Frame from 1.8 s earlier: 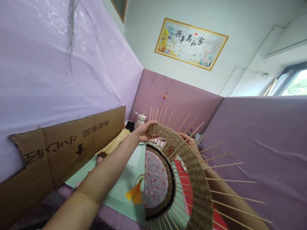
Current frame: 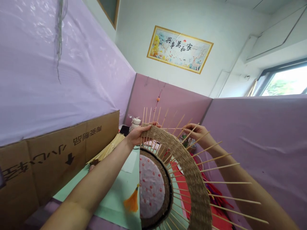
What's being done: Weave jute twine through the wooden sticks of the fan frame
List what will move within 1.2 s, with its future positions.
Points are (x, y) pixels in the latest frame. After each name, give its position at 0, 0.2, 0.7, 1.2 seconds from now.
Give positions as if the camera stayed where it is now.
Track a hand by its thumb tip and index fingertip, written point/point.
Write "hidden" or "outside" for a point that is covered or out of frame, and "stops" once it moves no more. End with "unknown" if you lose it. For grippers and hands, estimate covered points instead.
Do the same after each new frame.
strand of jute twine: (174, 128) (175, 123) (174, 116) (181, 141)
right hand: (182, 129)/(184, 131) (185, 118)/(186, 120) (182, 107)/(181, 108) (182, 149)/(182, 151)

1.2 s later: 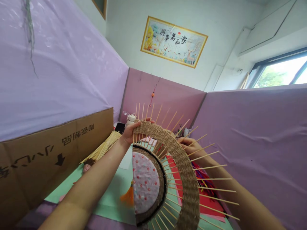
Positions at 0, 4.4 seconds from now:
semicircular woven fan frame with wooden sticks: (169, 177) (169, 185)
left hand: (142, 122)/(149, 118) (157, 135)/(167, 128)
right hand: (176, 144)/(176, 146) (170, 152)/(168, 151)

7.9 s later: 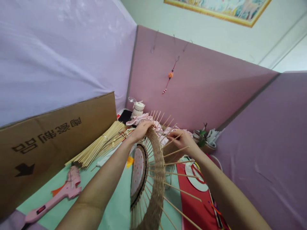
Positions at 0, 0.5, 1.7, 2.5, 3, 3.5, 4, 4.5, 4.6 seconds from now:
semicircular woven fan frame with wooden sticks: (150, 174) (154, 187) (154, 188) (148, 187) (148, 188) (149, 188) (153, 189) stops
strand of jute twine: (163, 134) (168, 134) (166, 141) (160, 146) (160, 146) (160, 147) (164, 142) stops
left hand: (151, 123)/(156, 128) (159, 132)/(158, 135) (159, 130)/(161, 132) (155, 127)/(152, 133) (151, 129)/(157, 128) (152, 132)/(157, 135) (152, 133)/(158, 135) (156, 132)/(156, 137) (158, 132)/(157, 136)
right hand: (169, 137)/(167, 139) (174, 133)/(173, 136) (172, 150)/(169, 147) (158, 155)/(156, 150) (154, 158)/(153, 151) (160, 155)/(159, 149) (170, 145)/(169, 144) (171, 145)/(170, 145) (170, 147)/(170, 147)

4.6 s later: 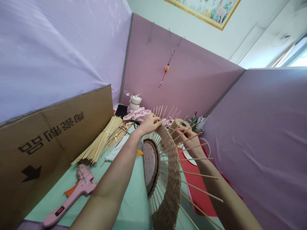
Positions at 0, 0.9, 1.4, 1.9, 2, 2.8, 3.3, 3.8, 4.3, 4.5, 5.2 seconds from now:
strand of jute twine: (170, 128) (173, 113) (172, 130) (160, 118) (160, 116) (170, 135) (180, 142) (220, 145) (168, 127) (170, 134) (182, 118)
left hand: (163, 121)/(161, 124) (164, 121)/(162, 125) (163, 120)/(162, 124) (160, 118)/(159, 115) (158, 116)/(159, 113) (161, 125)/(169, 115) (161, 125)/(166, 111) (163, 125)/(167, 113) stops
right hand: (176, 131)/(175, 132) (181, 107)/(180, 108) (180, 139)/(177, 134) (170, 144)/(165, 140) (169, 144)/(165, 141) (174, 141)/(170, 137) (185, 146)/(186, 148) (240, 138)/(239, 136) (169, 136)/(167, 126) (170, 135)/(168, 134) (193, 117)/(192, 120)

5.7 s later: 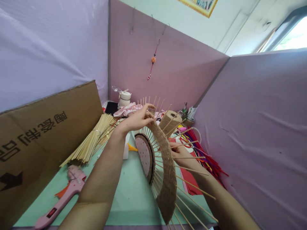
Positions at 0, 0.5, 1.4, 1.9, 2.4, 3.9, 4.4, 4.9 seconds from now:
strand of jute twine: (172, 146) (169, 146) (159, 142) (151, 117) (178, 109) hidden (173, 149) (189, 131)
left hand: (153, 120)/(156, 111) (158, 126)/(158, 103) (154, 125)/(155, 103) (153, 125)/(155, 104) (152, 124)/(155, 104) stops
right hand: (162, 150)/(159, 153) (159, 150)/(156, 152) (160, 142)/(163, 144) (153, 112)/(151, 121) (184, 108)/(186, 111) unknown

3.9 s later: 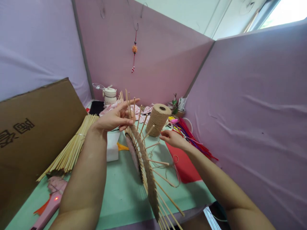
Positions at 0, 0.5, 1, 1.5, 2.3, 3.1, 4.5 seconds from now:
strand of jute twine: hidden (164, 143) (178, 123) (175, 166) (165, 145) (164, 134) (153, 139)

